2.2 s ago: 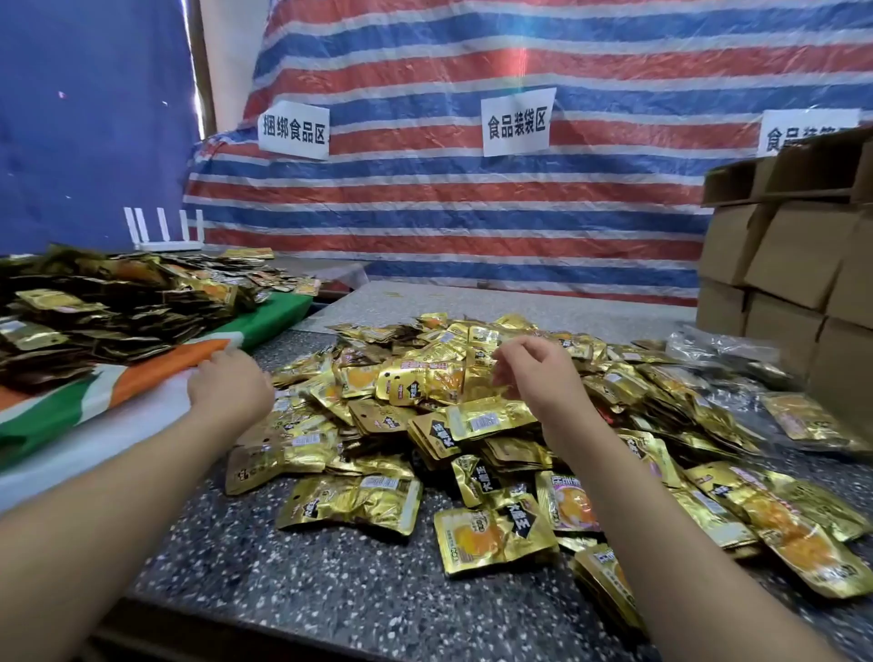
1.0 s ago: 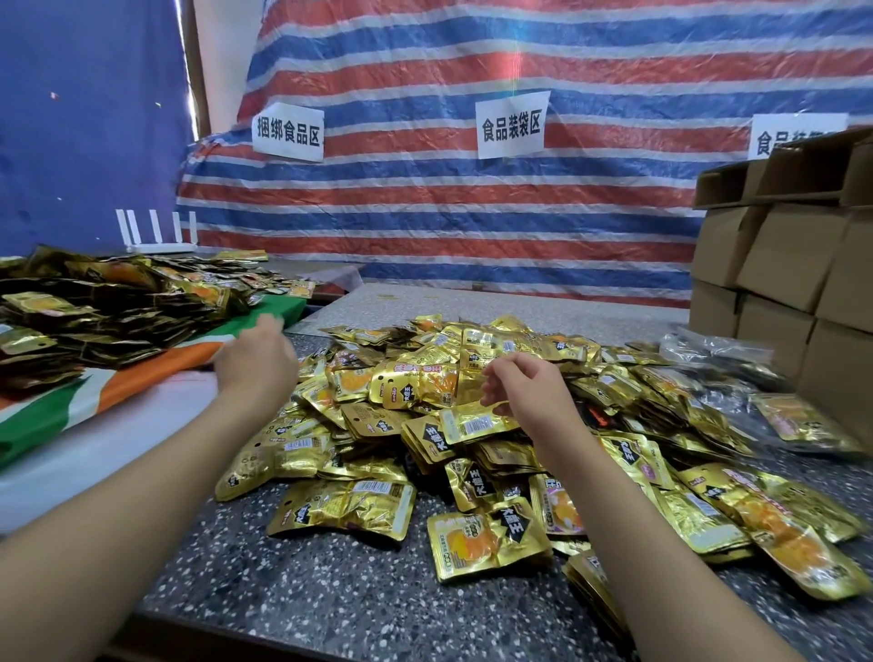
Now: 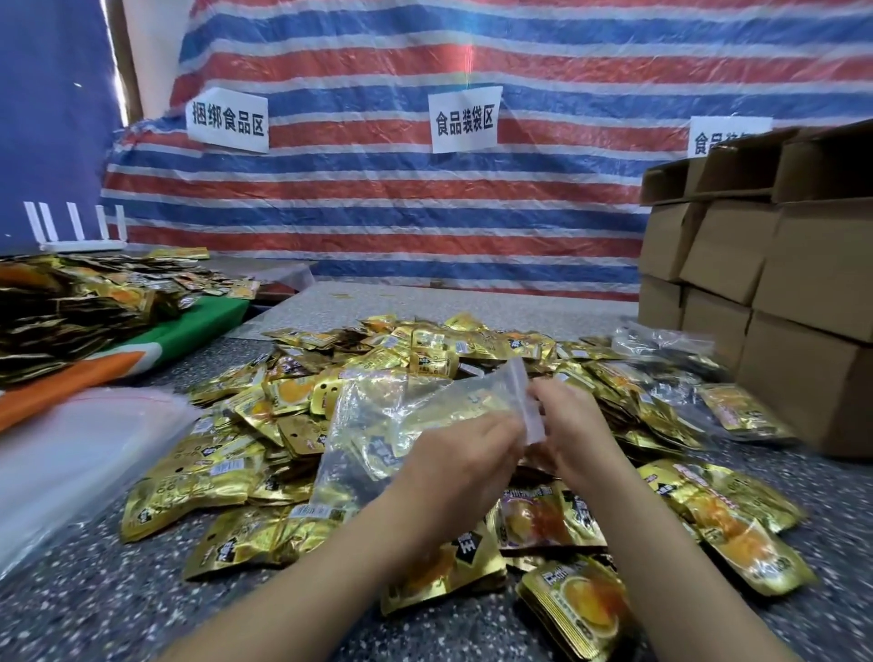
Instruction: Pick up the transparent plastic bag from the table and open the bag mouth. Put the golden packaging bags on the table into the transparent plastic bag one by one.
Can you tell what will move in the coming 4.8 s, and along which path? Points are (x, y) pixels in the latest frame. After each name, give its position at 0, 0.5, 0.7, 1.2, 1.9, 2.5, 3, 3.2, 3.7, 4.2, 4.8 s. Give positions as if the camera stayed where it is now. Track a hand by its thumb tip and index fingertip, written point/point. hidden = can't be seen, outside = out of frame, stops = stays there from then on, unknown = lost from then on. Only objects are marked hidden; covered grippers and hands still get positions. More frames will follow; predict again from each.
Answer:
transparent zip bag: (409, 430) (438, 398) (434, 385) (414, 385) (412, 389) (459, 384) (447, 384) (459, 381) (458, 368) (449, 370) (459, 369)
golden snack packet bundle: hidden (532, 450) (532, 450) (532, 450) (532, 450) (532, 450) (532, 450) (532, 450) (532, 450) (531, 441) (574, 360)
left hand: (517, 441)/(518, 435) (513, 428)/(505, 426) (489, 414)/(483, 419) (485, 415)/(472, 430) (480, 447)/(479, 447) (430, 385)/(437, 405) (509, 477)/(492, 435) (494, 455)/(491, 431) (427, 403)/(436, 397) (409, 394)/(417, 385) (430, 396)/(426, 412)
right hand: (524, 390)/(515, 403) (525, 375)/(511, 389) (502, 379)/(490, 379) (484, 404)/(477, 400) (466, 427)/(462, 433) (537, 392)/(539, 409) (519, 402)/(503, 405) (519, 401)/(501, 399) (550, 389)/(542, 410) (519, 468)/(519, 408) (576, 362)/(572, 352)

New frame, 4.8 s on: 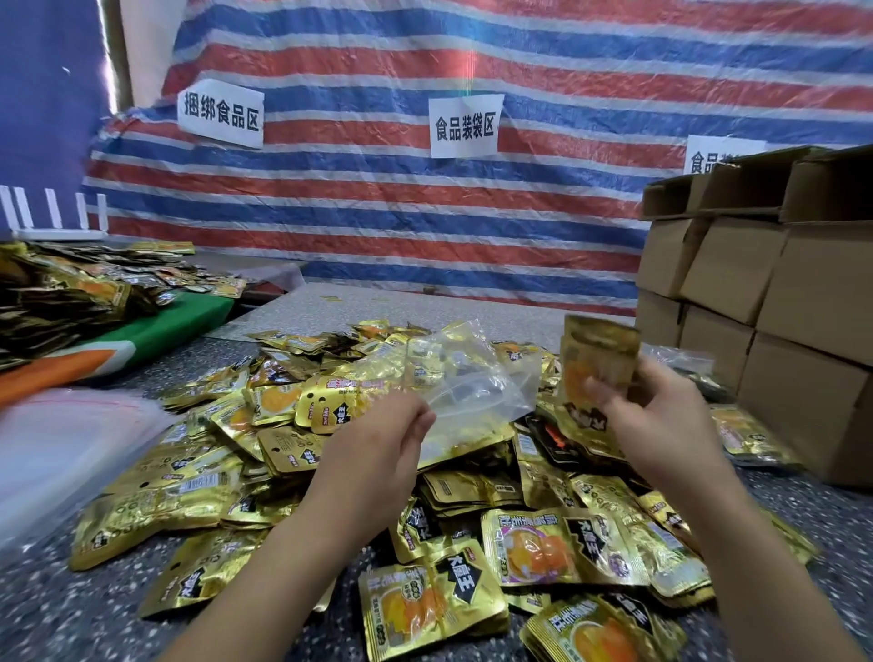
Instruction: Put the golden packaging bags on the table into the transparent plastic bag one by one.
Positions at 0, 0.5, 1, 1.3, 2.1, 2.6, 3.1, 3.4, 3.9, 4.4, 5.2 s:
transparent zip bag: (467, 386) (468, 408) (464, 410) (470, 416) (487, 449) (467, 449) (443, 448) (437, 445) (431, 443) (435, 448) (442, 452)
golden snack packet bundle: (596, 382) (545, 326) (505, 409) (493, 422) (487, 463) (468, 477) (447, 509) (440, 508) (425, 514) (426, 524) (427, 525)
golden snack packet bundle: (464, 444) (464, 444) (464, 444) (464, 444) (464, 444) (464, 444) (464, 444) (464, 444) (432, 444) (485, 415) (546, 257)
left hand: (429, 413)/(424, 430) (442, 428)/(438, 445) (447, 423)/(442, 430) (452, 423)/(436, 403) (464, 428)/(467, 419) (430, 385)/(438, 399) (419, 382)/(442, 389) (393, 370)/(424, 382) (390, 376)/(412, 387) (390, 382)/(409, 381) (405, 379)/(409, 386)
right hand: (587, 381)/(585, 370) (566, 328)/(551, 307) (504, 416)/(482, 381) (504, 425)/(479, 417) (488, 416)/(482, 417) (485, 400)/(484, 402) (476, 374)/(473, 368) (533, 282)/(513, 296) (462, 418)/(489, 453) (512, 389)/(538, 374) (584, 256)/(569, 254)

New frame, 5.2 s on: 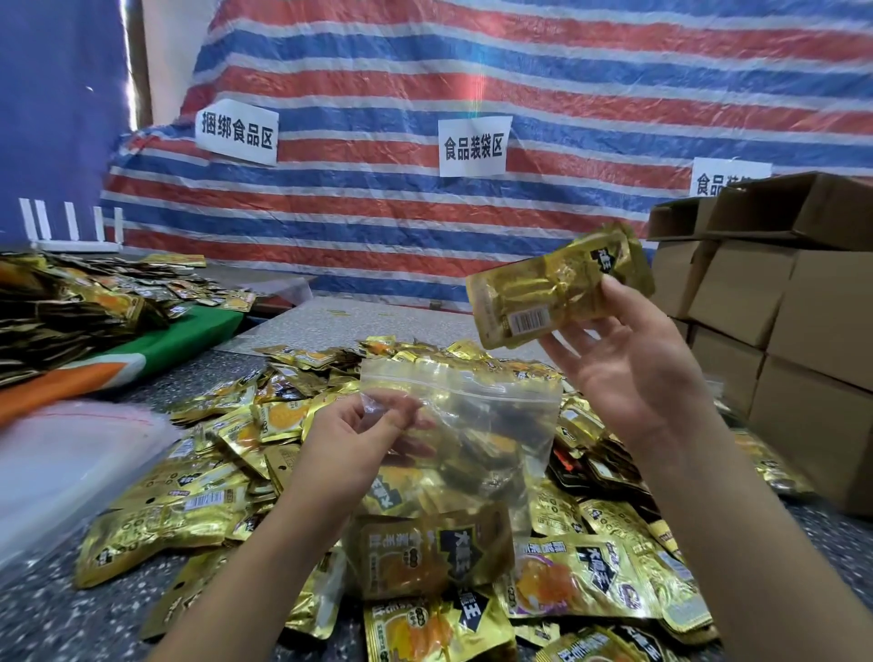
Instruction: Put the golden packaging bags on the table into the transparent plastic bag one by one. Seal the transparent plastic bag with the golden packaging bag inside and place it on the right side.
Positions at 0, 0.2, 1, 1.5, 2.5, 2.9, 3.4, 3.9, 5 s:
golden snack packet bundle: (559, 287) (546, 289) (481, 383) (480, 418) (449, 503) stops
left hand: (414, 401)/(418, 407) (413, 402)/(418, 404) (397, 383)/(429, 386) (395, 382)/(430, 407) (385, 378)/(420, 385) (382, 374)/(409, 391) (401, 362)/(421, 384) (382, 362)/(396, 379) (390, 366)/(404, 392)
right hand: (594, 281)/(579, 279) (590, 268)/(567, 261) (473, 365)/(458, 334) (453, 404)/(431, 378) (453, 392)/(476, 393) (449, 387)/(480, 393) (433, 359)/(445, 354) (391, 367)/(404, 377) (398, 372)/(407, 385)

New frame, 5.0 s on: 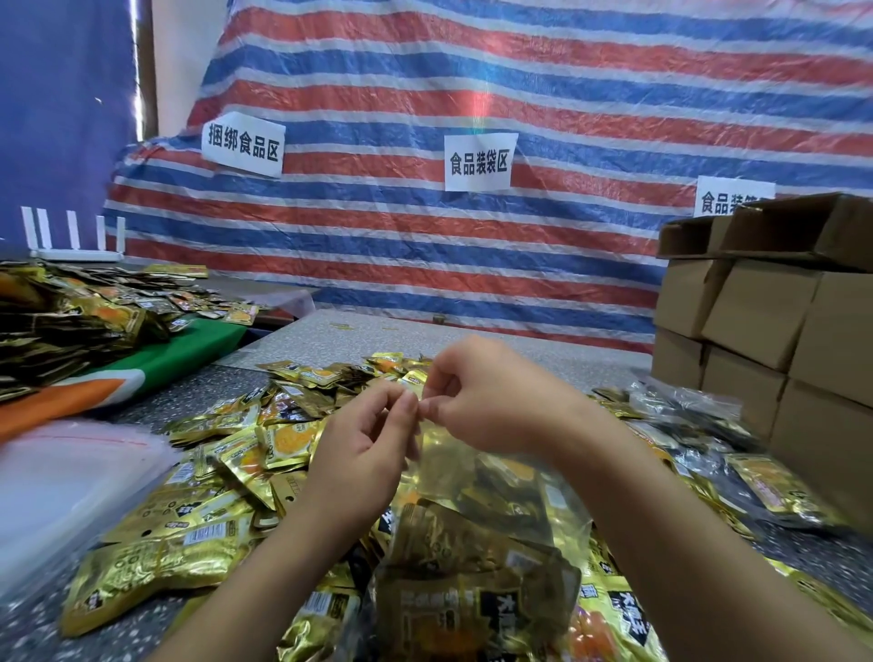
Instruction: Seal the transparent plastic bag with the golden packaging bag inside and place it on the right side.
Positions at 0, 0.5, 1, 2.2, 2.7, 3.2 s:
transparent zip bag: (480, 525) (493, 537) (524, 544) hidden hidden hidden
right hand: (418, 398)/(428, 413) (428, 408)/(451, 429) (457, 410)/(467, 426) (552, 439)/(566, 458) (563, 447)/(577, 466) (568, 442)/(579, 464)

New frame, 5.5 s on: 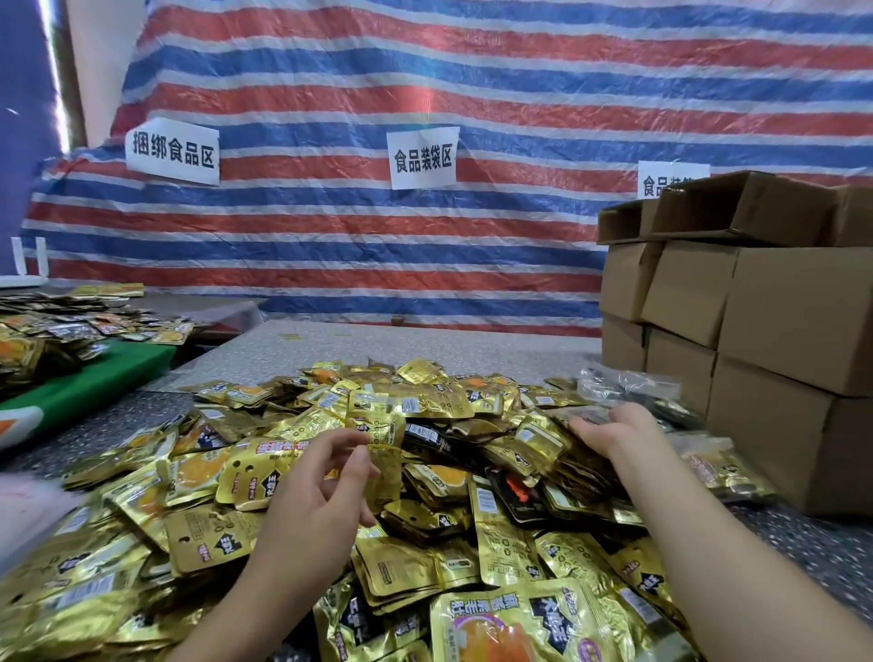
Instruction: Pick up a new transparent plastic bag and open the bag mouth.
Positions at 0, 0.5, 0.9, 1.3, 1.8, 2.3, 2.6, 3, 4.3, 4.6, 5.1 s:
transparent zip bag: (668, 444) (624, 466) stops
transparent zip bag: (25, 512) (25, 512) (25, 512) (25, 512) outside outside outside (233, 600) (368, 482) (369, 482) (366, 494)
left hand: (360, 448)/(373, 440) (364, 461)/(377, 467) (330, 433)/(324, 516) (109, 452)/(91, 461) outside (8, 491)/(9, 507) (203, 434)/(213, 430) (418, 502)/(419, 491) (425, 526)/(415, 531) (423, 533)/(406, 542) (420, 543)/(431, 551)
right hand: (580, 415)/(575, 429) (539, 399)/(526, 405) (458, 439)/(442, 455) (443, 459)/(429, 488) (447, 469)/(432, 497) (453, 467)/(436, 496) (448, 469)/(430, 498) (455, 444)/(435, 498) (408, 499)/(400, 504) (407, 509)/(395, 512) (396, 532)/(399, 541)

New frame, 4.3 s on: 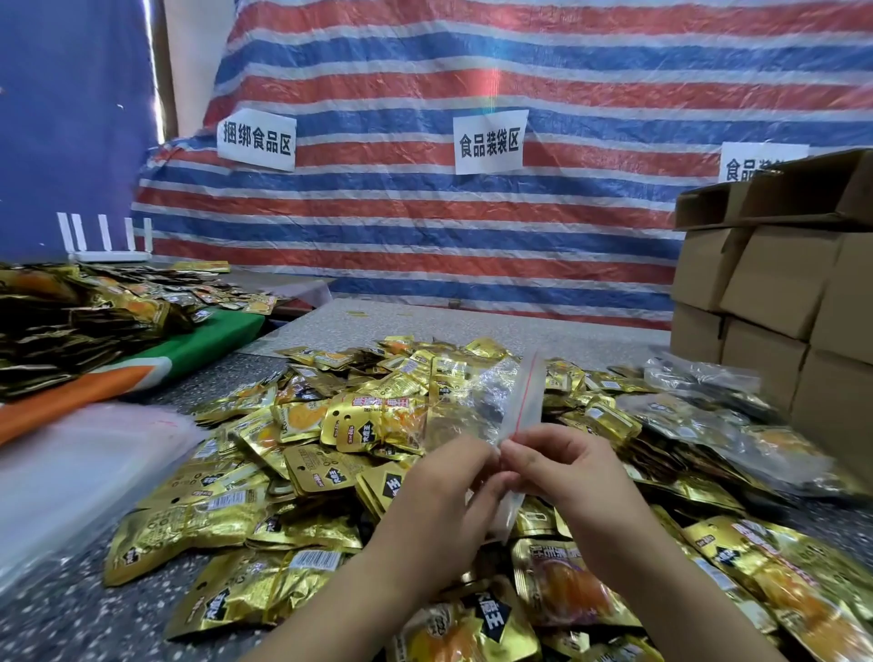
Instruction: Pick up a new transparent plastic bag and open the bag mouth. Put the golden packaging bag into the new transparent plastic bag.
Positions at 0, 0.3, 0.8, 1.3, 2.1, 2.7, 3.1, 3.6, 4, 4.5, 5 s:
transparent zip bag: (484, 416) (489, 416) (483, 427) (521, 434) (534, 435) (531, 452) (474, 457) (442, 477) (458, 490) (475, 520) (475, 526)
golden snack packet bundle: (447, 407) (447, 407) (447, 407) (447, 407) (447, 407) (447, 407) (447, 407) (438, 386) (492, 308) (461, 390) (454, 402)
left hand: (516, 471)/(504, 476) (515, 476)/(497, 484) (509, 486)/(518, 495) (446, 414)/(458, 449) (489, 463)/(499, 456) (436, 434)/(430, 449) (413, 427)/(385, 459) (413, 444)/(404, 460) (419, 444)/(408, 472) (427, 445)/(413, 474) (428, 443)/(418, 470)
right hand: (499, 447)/(493, 450) (499, 456)/(489, 456) (492, 471)/(492, 482) (583, 415)/(590, 434) (568, 421)/(562, 449) (600, 388)/(592, 452) (523, 356)/(513, 379) (445, 398)/(469, 401) (519, 304)/(520, 304) (469, 382)/(469, 365) (465, 395)/(464, 374)

